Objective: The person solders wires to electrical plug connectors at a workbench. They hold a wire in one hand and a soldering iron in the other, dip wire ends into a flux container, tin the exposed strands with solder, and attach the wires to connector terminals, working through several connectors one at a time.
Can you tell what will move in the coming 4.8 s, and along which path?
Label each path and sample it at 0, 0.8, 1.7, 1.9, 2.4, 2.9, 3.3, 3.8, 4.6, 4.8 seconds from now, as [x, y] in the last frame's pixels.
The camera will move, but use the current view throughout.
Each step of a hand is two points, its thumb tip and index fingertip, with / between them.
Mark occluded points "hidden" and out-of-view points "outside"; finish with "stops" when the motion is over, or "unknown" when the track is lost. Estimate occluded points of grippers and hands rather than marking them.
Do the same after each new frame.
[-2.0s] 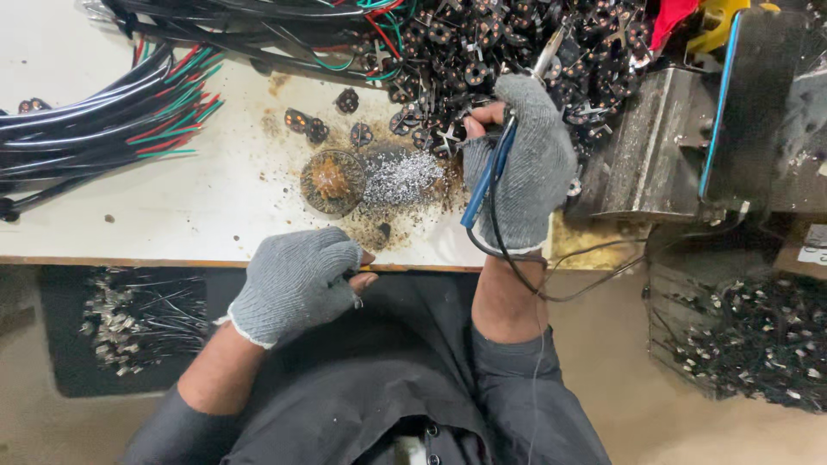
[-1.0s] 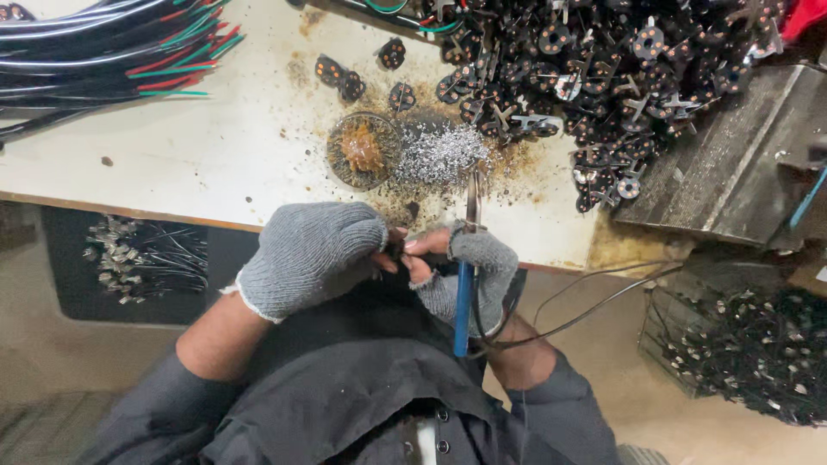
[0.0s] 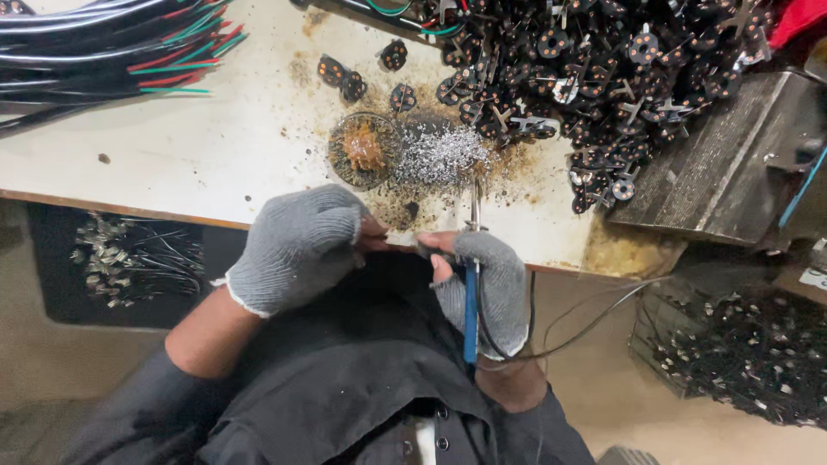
blue-handled soldering iron: [473, 269] [428, 294] [428, 294] [426, 294] [425, 294] [425, 289] [446, 296] [457, 287] [456, 289] [450, 289]
round black plug connector: [368, 236] [377, 224] [377, 228] [376, 220] [378, 221] [376, 214] [379, 222] stops
left hand: [365, 261]/[375, 232] [367, 237]/[384, 218] [378, 233]/[356, 235] [382, 224]/[357, 233] [374, 235]/[380, 216] [372, 233]/[376, 213] [377, 242]/[374, 226] [370, 243]/[373, 227] [374, 240]/[376, 232] [377, 236]/[373, 228]
right hand: [436, 249]/[434, 233] [402, 294]/[398, 288] [400, 292]/[405, 295] [399, 291]/[407, 294] [400, 287]/[406, 282] [403, 285]/[405, 286] [419, 296]/[426, 281] stops

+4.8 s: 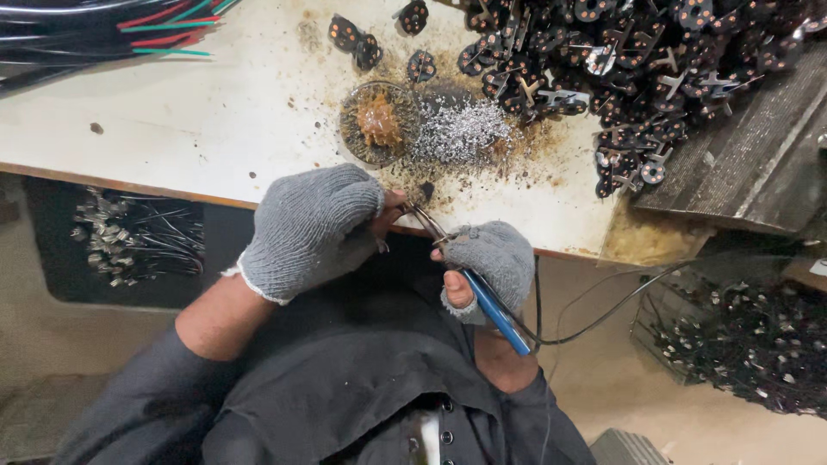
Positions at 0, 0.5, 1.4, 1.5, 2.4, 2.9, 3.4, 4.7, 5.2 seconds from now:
blue-handled soldering iron: [468, 274] [467, 276] [525, 227] [527, 228] [481, 219] [470, 218] [473, 225] [468, 234] [470, 231]
round black plug connector: [397, 208] [391, 193] [412, 196] [412, 200] stops
left hand: [391, 216]/[387, 208] [387, 209]/[390, 194] [405, 231]/[381, 220] [413, 254]/[409, 231] [385, 365]/[400, 333] [370, 283]/[385, 259] [84, 64]/[66, 48] [99, 140]/[124, 137] [122, 104]/[65, 80]
right hand: [441, 278]/[443, 259] [445, 271]/[448, 253] [468, 204]/[508, 196] [471, 211]/[517, 200] [412, 213]/[449, 208] [414, 210]/[435, 201] [418, 212]/[436, 202] [419, 219]/[438, 211] [418, 219]/[438, 212]

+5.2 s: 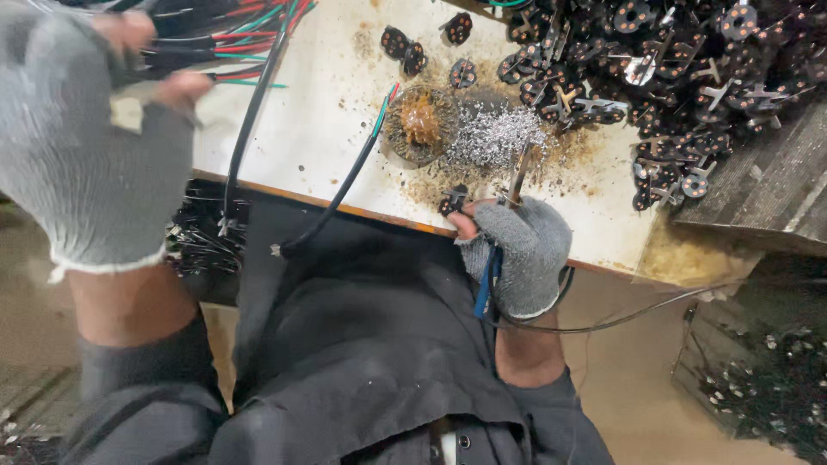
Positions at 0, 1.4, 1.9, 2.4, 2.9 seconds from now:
blue-handled soldering iron: [503, 232] [535, 282] [518, 272] stops
black cable with red and green wires: [346, 185] [400, 280] [396, 267] [387, 260] [398, 260]
left hand: [199, 95]/[157, 73] [389, 299]/[402, 268] [427, 278]/[421, 264] [421, 274]/[411, 267] [419, 269]/[414, 257]
right hand: [451, 218]/[471, 212] [453, 272]/[464, 259] [447, 270]/[463, 262] [447, 269]/[457, 258] [440, 260]/[463, 250]

